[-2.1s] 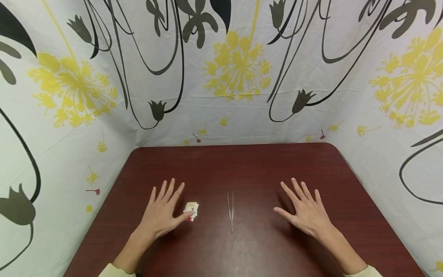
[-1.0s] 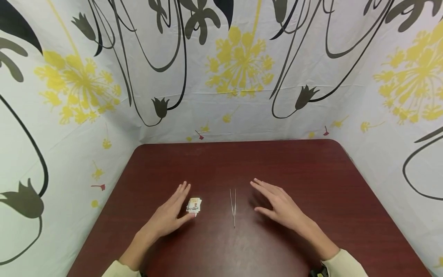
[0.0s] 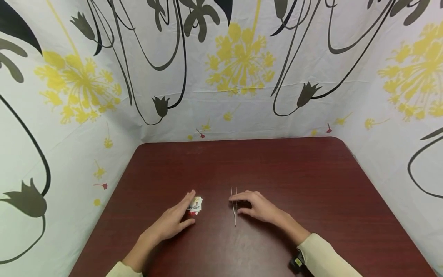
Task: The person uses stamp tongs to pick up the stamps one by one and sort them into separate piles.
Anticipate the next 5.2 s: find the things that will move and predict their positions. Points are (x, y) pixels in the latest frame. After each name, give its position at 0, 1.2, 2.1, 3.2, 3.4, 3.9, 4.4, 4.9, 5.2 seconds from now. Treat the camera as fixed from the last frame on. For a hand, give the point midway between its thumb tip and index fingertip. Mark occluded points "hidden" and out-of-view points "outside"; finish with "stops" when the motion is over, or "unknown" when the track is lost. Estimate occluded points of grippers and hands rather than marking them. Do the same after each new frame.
metal stamp tongs: (235, 207) (231, 210) (227, 190) (220, 185) (218, 185) stops
right hand: (237, 206) (234, 209) (230, 192) (224, 185) (223, 184) (221, 183) stops

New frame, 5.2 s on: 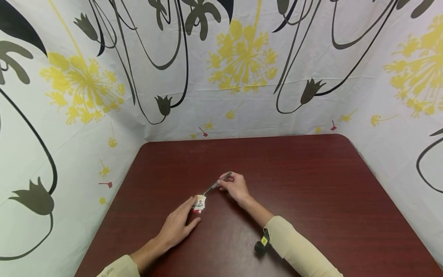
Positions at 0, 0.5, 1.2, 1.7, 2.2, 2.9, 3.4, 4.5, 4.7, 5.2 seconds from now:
metal stamp tongs: (217, 183) (217, 183) (218, 184) (218, 185) (218, 184) (226, 179) (242, 170) (279, 153) (280, 152) (280, 150)
white and yellow stamp: (199, 202) (199, 202) (199, 202) (200, 202) (201, 201) (208, 196) (223, 185) (260, 168) (262, 165) (263, 163)
right hand: (222, 181) (222, 180) (223, 181) (223, 183) (223, 182) (231, 177) (247, 168) (284, 151) stops

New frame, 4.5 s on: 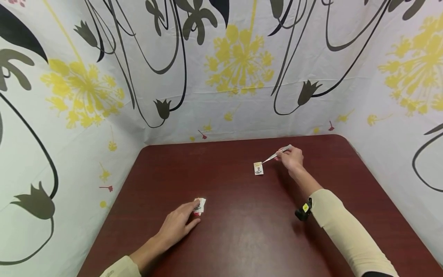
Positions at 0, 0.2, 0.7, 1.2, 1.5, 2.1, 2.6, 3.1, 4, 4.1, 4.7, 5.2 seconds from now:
metal stamp tongs: (277, 154) (278, 153) (278, 151) (278, 150) (277, 150) (274, 149) (246, 162) (228, 176) (216, 183) stops
right hand: (282, 151) (283, 150) (283, 149) (283, 148) (283, 148) (280, 146) (252, 159) (233, 173) (221, 180) stops

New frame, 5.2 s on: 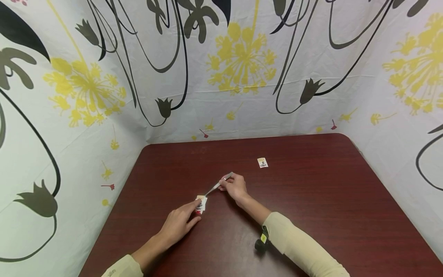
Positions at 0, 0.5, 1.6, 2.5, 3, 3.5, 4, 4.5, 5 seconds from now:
metal stamp tongs: (219, 184) (217, 183) (218, 184) (219, 183) (220, 183) (227, 177) (247, 166) (277, 155) (287, 153)
white and yellow stamp: (201, 202) (201, 202) (201, 201) (201, 198) (202, 198) (210, 191) (228, 179) (256, 170) (268, 166)
right hand: (224, 181) (223, 180) (223, 182) (224, 181) (225, 181) (233, 174) (253, 164) (282, 154) (293, 151)

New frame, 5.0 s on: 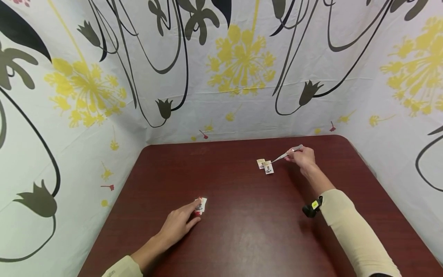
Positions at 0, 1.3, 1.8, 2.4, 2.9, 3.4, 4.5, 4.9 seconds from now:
metal stamp tongs: (287, 154) (286, 155) (288, 154) (287, 155) (286, 154) (288, 148) (238, 177) (228, 181)
right hand: (292, 152) (292, 153) (294, 153) (292, 152) (291, 152) (295, 147) (243, 174) (234, 178)

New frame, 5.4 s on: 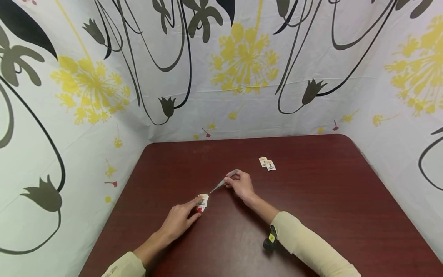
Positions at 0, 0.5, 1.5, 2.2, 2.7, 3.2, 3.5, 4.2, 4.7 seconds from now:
metal stamp tongs: (224, 181) (221, 181) (220, 182) (219, 180) (220, 182) (221, 182) (220, 181) (224, 179) (239, 175)
white and yellow stamp: (203, 200) (203, 200) (203, 200) (202, 199) (203, 200) (203, 199) (203, 199) (206, 194) (219, 188)
right hand: (229, 178) (226, 178) (225, 179) (224, 177) (225, 179) (225, 179) (225, 180) (230, 177) (245, 173)

